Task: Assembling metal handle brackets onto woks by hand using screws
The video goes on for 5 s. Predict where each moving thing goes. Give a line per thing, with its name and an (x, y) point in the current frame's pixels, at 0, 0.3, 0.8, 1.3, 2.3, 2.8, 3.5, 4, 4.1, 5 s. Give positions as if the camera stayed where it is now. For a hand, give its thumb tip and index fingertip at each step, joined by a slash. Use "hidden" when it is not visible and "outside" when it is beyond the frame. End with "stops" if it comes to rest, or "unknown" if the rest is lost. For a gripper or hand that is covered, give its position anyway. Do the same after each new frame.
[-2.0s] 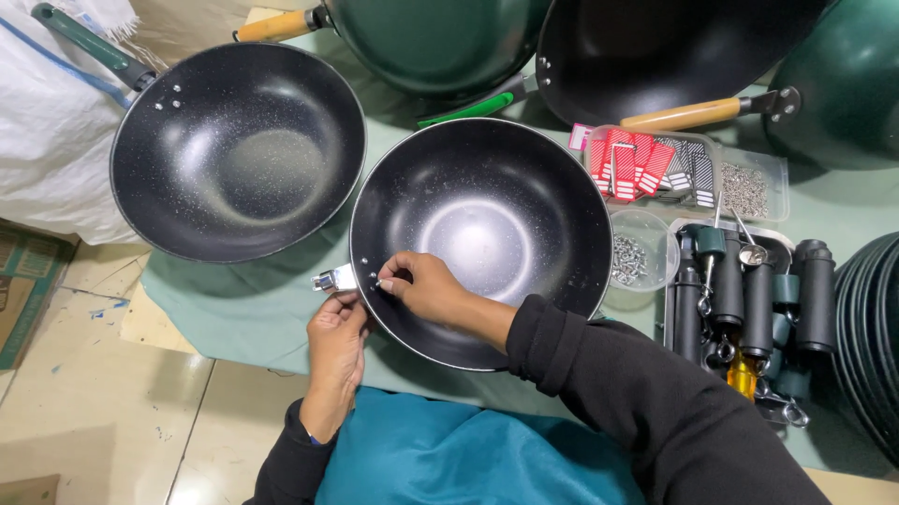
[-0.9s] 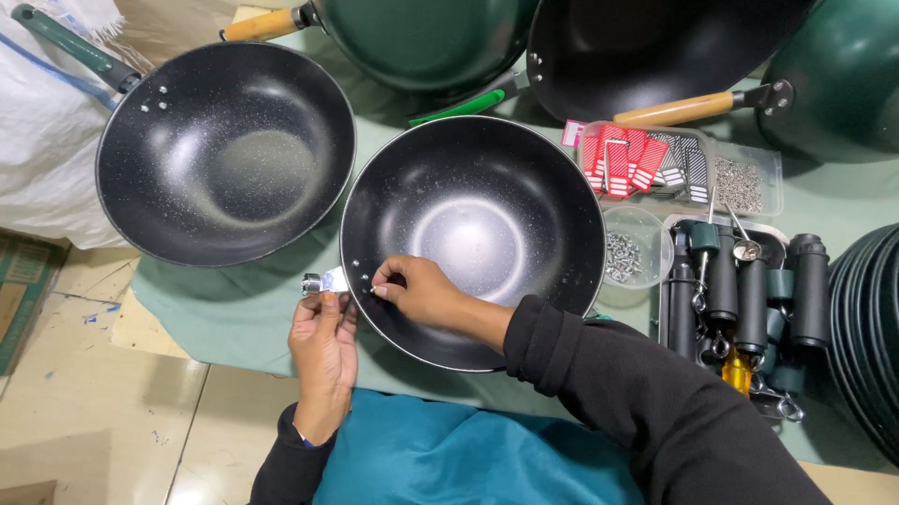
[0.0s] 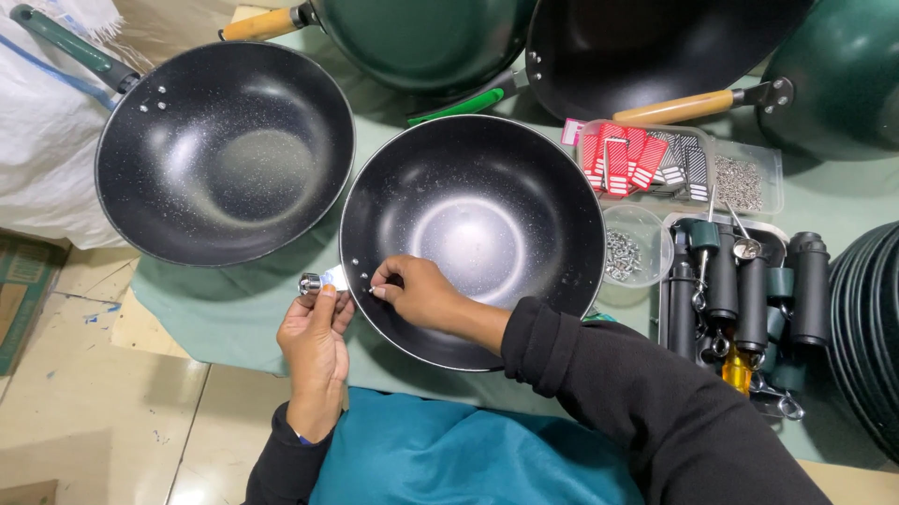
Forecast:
left hand: (330, 286)/(323, 295) (328, 286)/(322, 294) (327, 286)/(323, 295) (349, 290)/(341, 301) (350, 291)/(350, 294) stops
right hand: (376, 287)/(376, 287) (374, 285)/(373, 284) (365, 288)/(367, 282) (363, 331)/(364, 286) stops

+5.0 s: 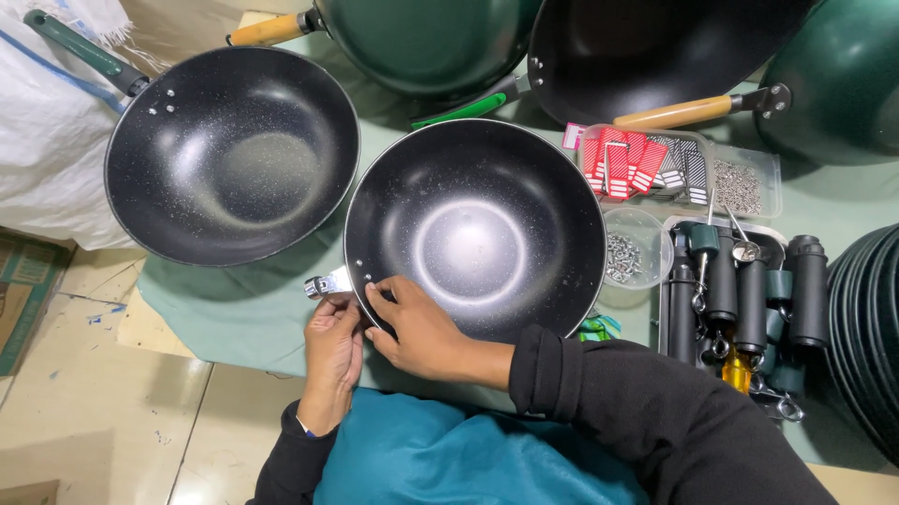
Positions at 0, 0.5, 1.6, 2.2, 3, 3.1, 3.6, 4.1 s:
right hand: (372, 330)/(369, 287) (371, 330)/(369, 288) (371, 330)/(369, 289) (372, 329)/(369, 289) (372, 330)/(370, 290) (372, 330)/(369, 290) (386, 335)/(372, 291) (390, 336)/(370, 289)

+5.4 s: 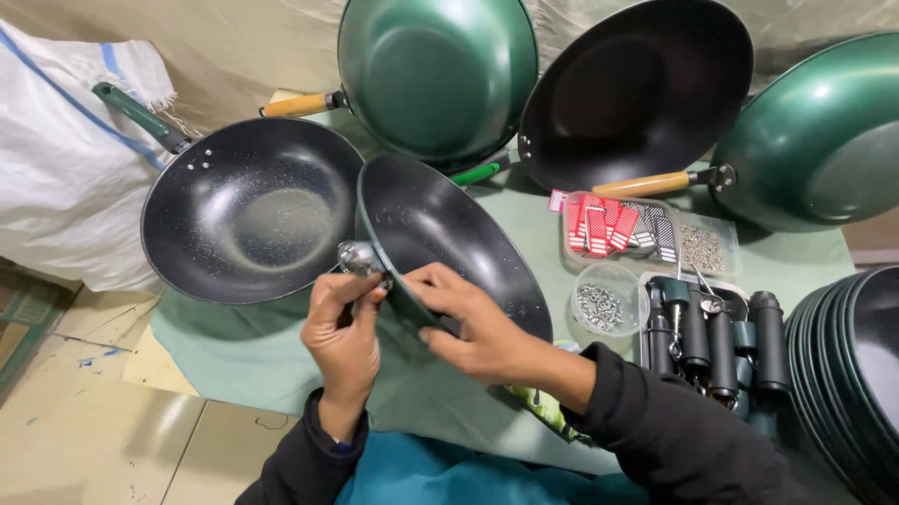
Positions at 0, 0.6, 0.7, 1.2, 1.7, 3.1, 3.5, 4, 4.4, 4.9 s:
green wok with black speckled interior and no grip: (452, 260) (463, 247) (463, 247) (470, 243) (470, 244) (630, 262) (567, 283) (555, 282) stops
silver metal handle bracket: (360, 257) (385, 238) (384, 237) (390, 231) (390, 232) (770, 210) (690, 264) (672, 265) stops
left hand: (384, 282)/(379, 276) (406, 268)/(405, 268) (403, 269)/(410, 263) (409, 263)/(408, 258) (406, 261)/(402, 261) (719, 239)/(721, 238) (659, 281)/(656, 275) (645, 280)/(640, 275) (642, 278)/(639, 276) (638, 275)/(636, 275)
right hand: (420, 330)/(380, 292) (439, 313)/(405, 272) (440, 312)/(404, 273) (442, 309)/(407, 267) (444, 309)/(411, 267) (709, 283)/(699, 256) (648, 314)/(641, 285) (634, 311)/(627, 280) stops

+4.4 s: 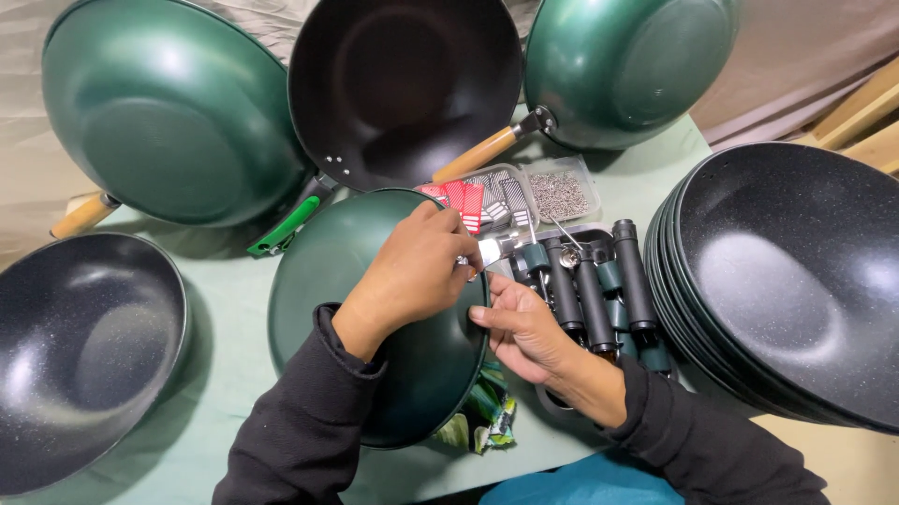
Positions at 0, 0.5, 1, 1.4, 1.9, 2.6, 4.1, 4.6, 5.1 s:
left hand: (469, 273)/(466, 272) (466, 270)/(464, 271) (471, 274)/(468, 268) (473, 275)/(469, 270) (474, 276)/(468, 269) (470, 262)/(471, 254) (470, 270)/(464, 267) stops

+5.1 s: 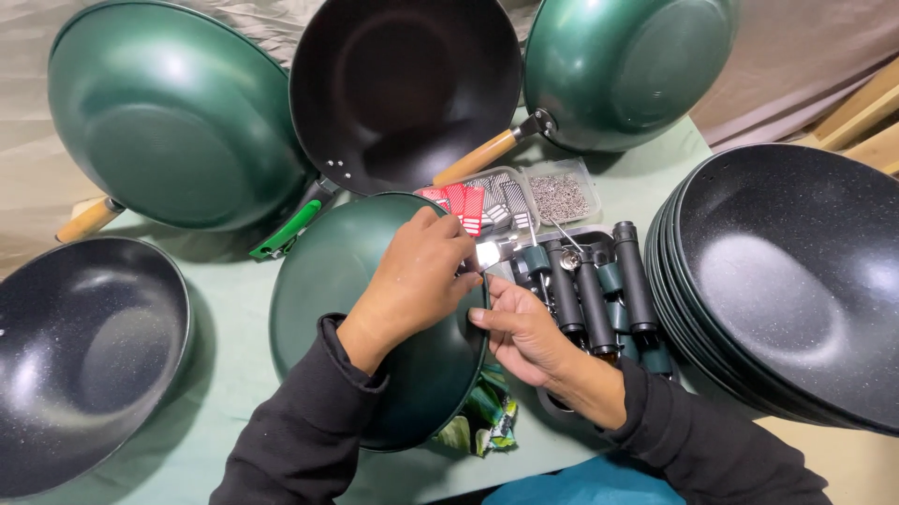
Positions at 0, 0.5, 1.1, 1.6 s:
green wok with black speckled interior and no grip: (379, 321) (371, 320) (189, 391) (285, 378)
silver metal handle bracket: (492, 252) (482, 247) (164, 299) (130, 455)
left hand: (472, 279)/(462, 272) (462, 271)/(453, 268) (168, 361)/(170, 356) (173, 463)/(176, 469)
right hand: (467, 313)/(458, 278) (457, 316)/(448, 283) (225, 449)/(205, 348) outside/(167, 454)

